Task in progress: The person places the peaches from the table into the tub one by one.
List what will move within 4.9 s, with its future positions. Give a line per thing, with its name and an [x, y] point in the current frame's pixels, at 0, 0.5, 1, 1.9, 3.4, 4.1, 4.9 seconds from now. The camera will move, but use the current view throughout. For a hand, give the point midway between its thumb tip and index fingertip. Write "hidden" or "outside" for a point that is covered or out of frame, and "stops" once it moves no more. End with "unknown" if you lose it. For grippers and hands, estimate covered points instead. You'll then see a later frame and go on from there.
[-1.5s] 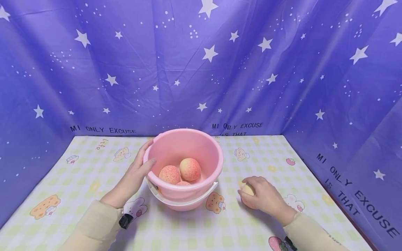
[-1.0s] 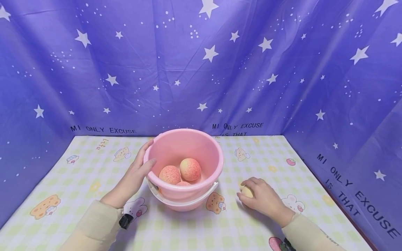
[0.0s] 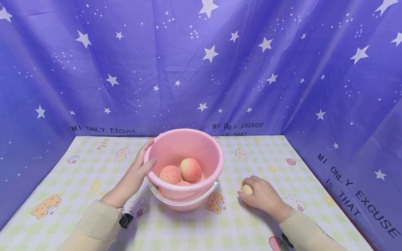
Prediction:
yellow-pink peach: [250, 191] [250, 190] [250, 190] [251, 188] [250, 178] [249, 174] [247, 169]
right hand: [246, 190] [247, 190] [247, 189] [248, 187] [246, 176] [245, 171] [242, 167]

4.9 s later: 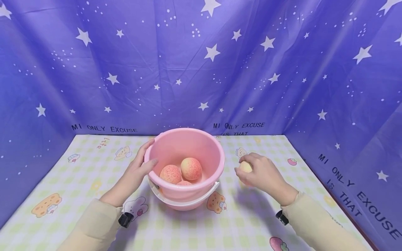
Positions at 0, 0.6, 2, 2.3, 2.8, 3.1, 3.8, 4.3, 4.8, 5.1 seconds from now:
yellow-pink peach: [248, 169] [247, 166] [245, 157] [243, 154] [240, 151] [238, 148] [230, 145] [222, 146] [217, 146] [213, 146]
right hand: [244, 167] [242, 163] [241, 154] [239, 151] [235, 147] [233, 146] [225, 142] [217, 143] [212, 144] [209, 144]

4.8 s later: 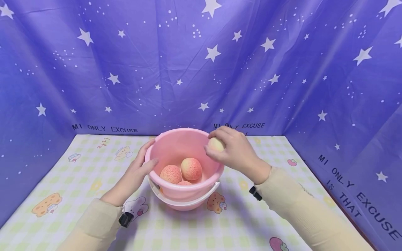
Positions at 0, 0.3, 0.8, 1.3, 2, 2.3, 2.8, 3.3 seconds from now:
yellow-pink peach: [217, 146] [213, 146] [208, 147] [201, 149] [192, 154] [190, 154] [185, 154] [182, 153]
right hand: [213, 144] [210, 144] [204, 145] [197, 147] [189, 153] [187, 153] [182, 153] [178, 152]

